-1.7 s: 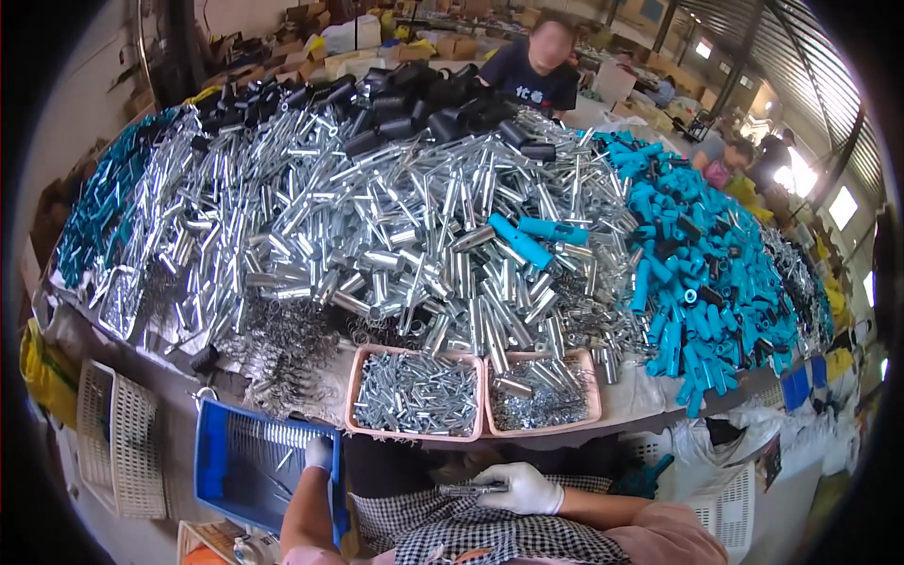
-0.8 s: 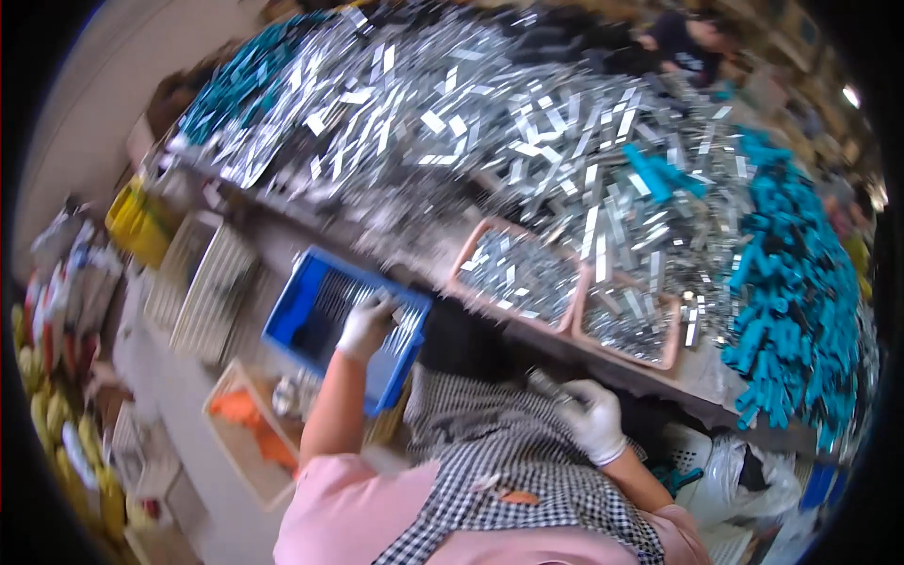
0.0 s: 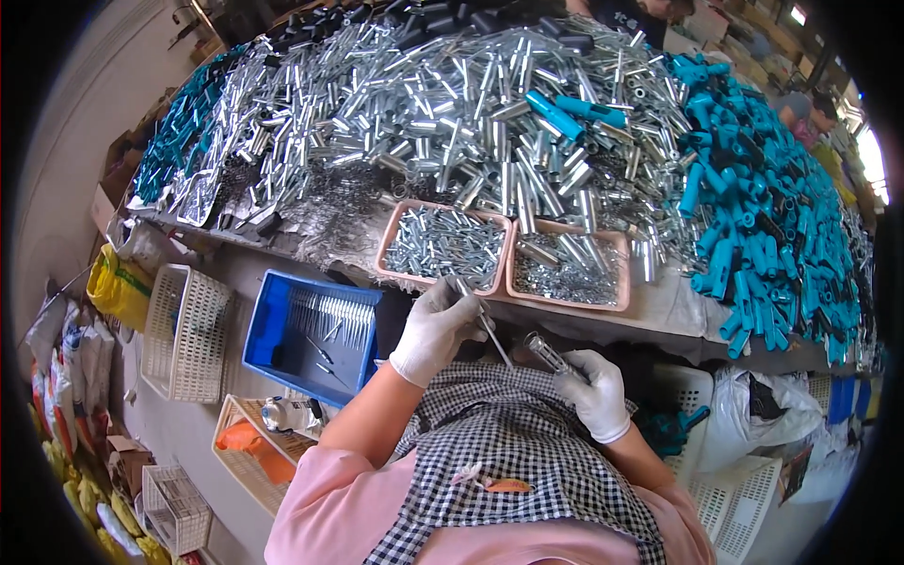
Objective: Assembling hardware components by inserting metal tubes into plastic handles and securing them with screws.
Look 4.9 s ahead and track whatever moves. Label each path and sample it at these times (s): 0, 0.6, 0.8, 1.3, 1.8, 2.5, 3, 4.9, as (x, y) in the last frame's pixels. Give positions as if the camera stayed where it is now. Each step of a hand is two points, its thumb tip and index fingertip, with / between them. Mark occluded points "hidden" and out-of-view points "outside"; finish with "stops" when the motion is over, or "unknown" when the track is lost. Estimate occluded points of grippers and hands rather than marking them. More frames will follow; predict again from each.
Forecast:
silver metal tube: (555, 360) (562, 365) (564, 362) (567, 361) (568, 354) (617, 338) (627, 338) hidden
thin metal rod: (483, 321) (501, 322) (518, 331) (524, 336) hidden hidden hidden hidden
straight teal plastic sleeve: (554, 114) (554, 114) (554, 114) (554, 114) (554, 114) (554, 114) (555, 118) (522, 328)
left hand: (473, 296)/(475, 290) (491, 302)/(488, 305) (500, 307)/(505, 312) (513, 315)/(526, 328) (527, 321)/(540, 320) (594, 258)/(594, 227) (533, 118)/(540, 106) (484, 316)/(501, 296)
right hand: (556, 383)/(562, 367) (563, 377)/(573, 362) (567, 373)/(577, 358) (571, 377)/(582, 358) (567, 376)/(581, 348) (609, 352)/(620, 337) (618, 356)/(630, 341) (524, 362)/(536, 346)

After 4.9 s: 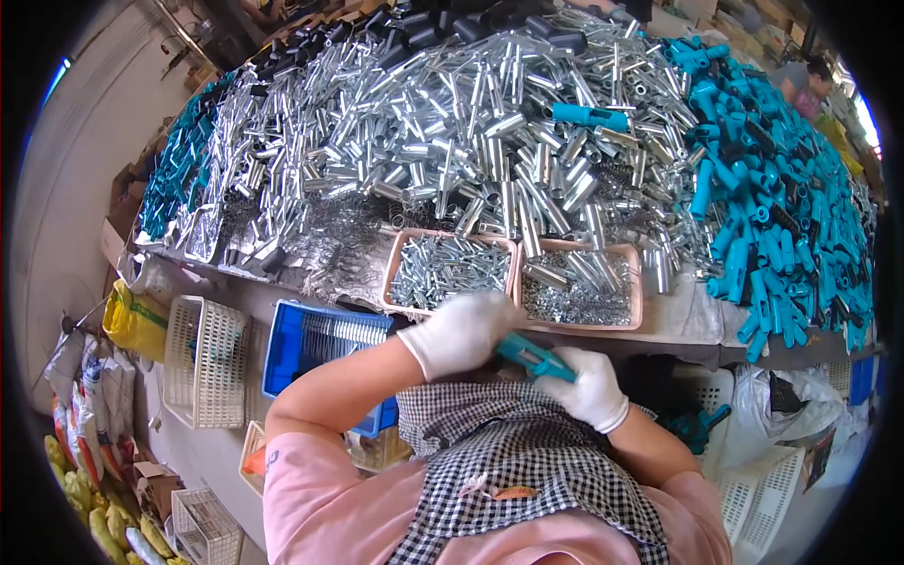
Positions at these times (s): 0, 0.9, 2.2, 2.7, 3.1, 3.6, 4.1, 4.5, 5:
straight teal plastic sleeve: (531, 356) (564, 385) (543, 401) (539, 401) (535, 402) (536, 399) (539, 402) (532, 404) (529, 405)
left hand: (492, 344)/(509, 323) (537, 367)/(542, 361) (545, 361)/(559, 348) (540, 361)/(544, 358) (538, 363)/(538, 363) stops
right hand: (535, 390)/(546, 372) (552, 405)/(564, 382) (599, 394)/(569, 385) (591, 412)/(562, 386) (589, 416)/(557, 386) (584, 418)/(554, 387) (579, 418)/(554, 387) (581, 419)/(553, 386) (577, 415)/(560, 404)

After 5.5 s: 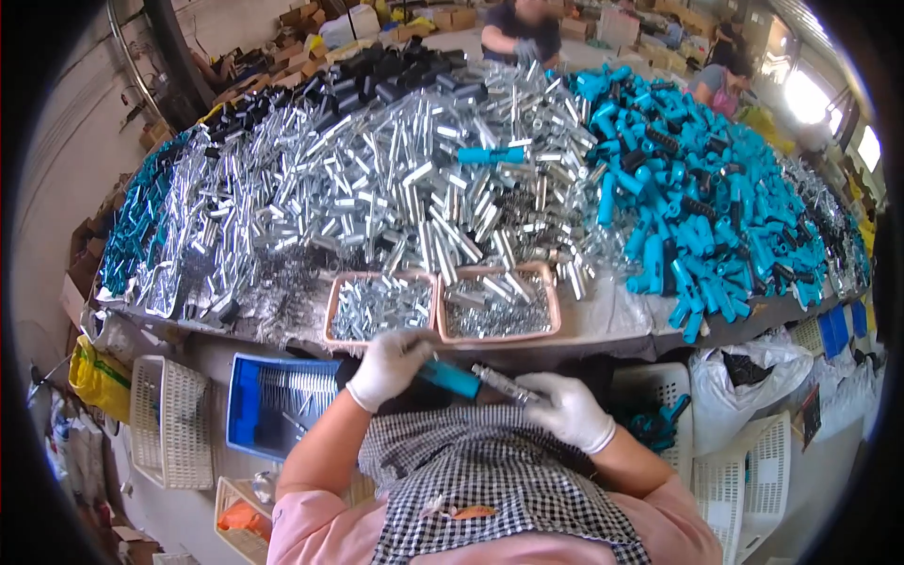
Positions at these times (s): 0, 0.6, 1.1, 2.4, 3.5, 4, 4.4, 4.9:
silver metal tube: (510, 387) (515, 402) (521, 410) hidden hidden hidden hidden hidden
straight teal plastic sleeve: (446, 376) (443, 386) (482, 403) (500, 401) (485, 418) (468, 396) (463, 400) (492, 380)
left hand: (429, 348)/(436, 340) (420, 348)/(424, 350) (456, 368)/(461, 364) (471, 395)/(473, 373) (471, 437)/(470, 411) (450, 407)/(450, 383) (457, 324)/(453, 323) (468, 322)/(458, 320)
right hand: (528, 410)/(520, 387) (526, 415)/(528, 395) (502, 428)/(512, 401) (491, 420)/(502, 397) (499, 437)/(497, 410) (493, 423)/(481, 388) (494, 425)/(486, 390) (516, 411)/(517, 381)

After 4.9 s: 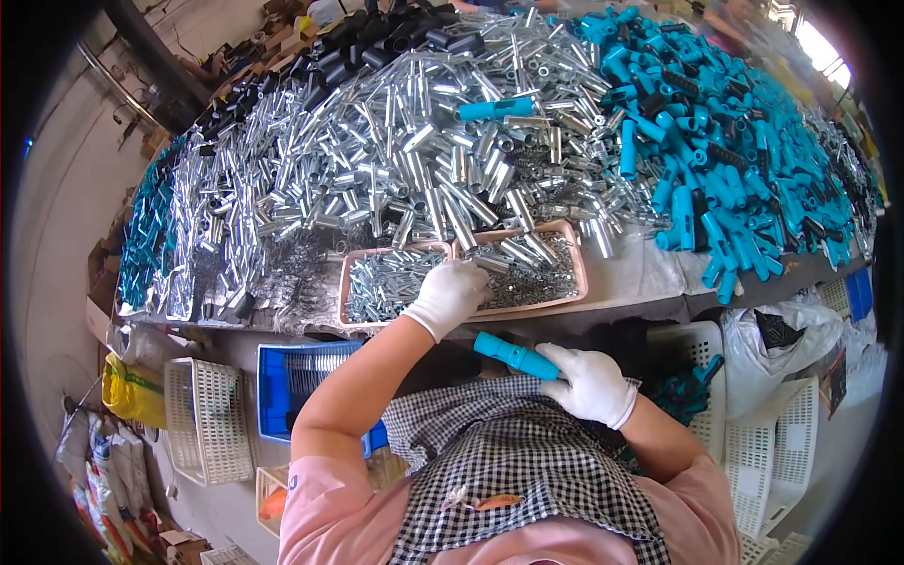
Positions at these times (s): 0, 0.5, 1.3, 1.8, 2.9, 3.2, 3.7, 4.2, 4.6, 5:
silver metal tube: hidden hidden hidden hidden (570, 400) (553, 407) hidden hidden hidden (558, 320)
straight teal plastic sleeve: (516, 356) (528, 343) (534, 374) (559, 325) (527, 362) (522, 373) (506, 364) (513, 326) (526, 246) (517, 257)
left hand: (486, 293)/(476, 291) (485, 270)/(481, 263) (495, 376)/(515, 358) (491, 297)/(485, 290) (507, 362)/(505, 351) (500, 386)/(514, 346) (484, 383)/(482, 356) (487, 329)/(491, 303) (320, 102)/(308, 80) (321, 110)/(301, 83)
right hand: (542, 388)/(542, 355) (551, 373)/(555, 342) (547, 400)/(533, 352) (573, 363)/(562, 320) (542, 369)/(513, 350) (536, 399)/(513, 364) (520, 389)/(505, 349) (516, 351)/(500, 296) (553, 262)/(529, 265) (550, 275)/(522, 276)

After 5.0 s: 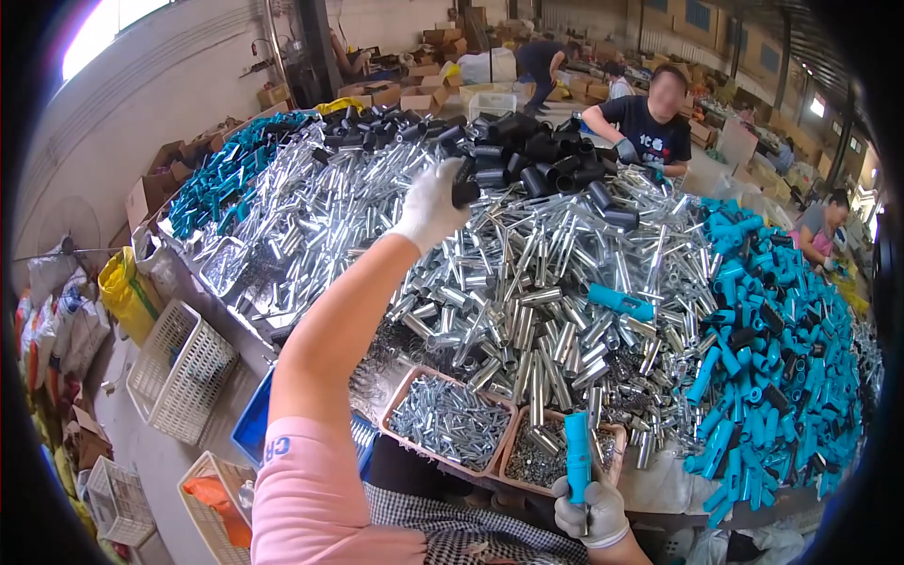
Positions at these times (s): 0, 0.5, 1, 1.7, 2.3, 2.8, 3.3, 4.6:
silver metal tube: (583, 520) outside outside (479, 557) hidden hidden hidden hidden
straight teal plastic sleeve: (578, 455) (535, 518) (499, 527) (512, 502) (464, 495) (533, 532) (530, 515) (493, 526)
black grip sleeve: (465, 191) (477, 480) (508, 528) (520, 505) (472, 506) (536, 534) (539, 523) (487, 540)
left hand: (461, 206)/(454, 164) (470, 472)/(496, 429) (491, 486)/(520, 479) (519, 529)/(523, 523) (472, 524)/(470, 509) (516, 535)/(522, 519) (530, 532)/(524, 518) (467, 534)/(477, 518)
right hand: (598, 486)/(571, 469) (562, 549)/(524, 514) (494, 550)/(473, 537) (632, 396)/(634, 386) (644, 374)/(648, 358) (560, 543)/(566, 536) (725, 406)/(738, 379) outside/(577, 528)

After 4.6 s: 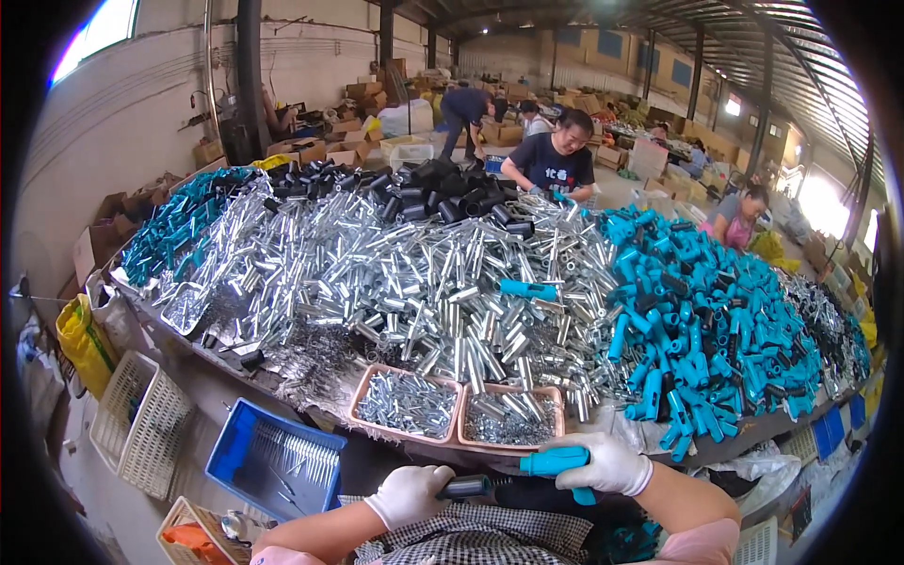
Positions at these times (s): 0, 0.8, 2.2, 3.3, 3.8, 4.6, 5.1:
angled teal plastic handle: (559, 463) (541, 496) (538, 487) (494, 490) (513, 489) (399, 517) hidden
left hand: (447, 498)/(451, 481) (453, 506)/(457, 487) (461, 510)/(463, 497) (451, 515)/(450, 501) (428, 512)/(436, 496) (449, 478)/(459, 475) (479, 476)/(488, 475)
right hand: (553, 488)/(538, 457) (539, 513)/(524, 484) (565, 434)/(548, 412) (494, 523)/(481, 478) (501, 514)/(472, 484) (623, 406)/(623, 407) (627, 375)/(626, 367)

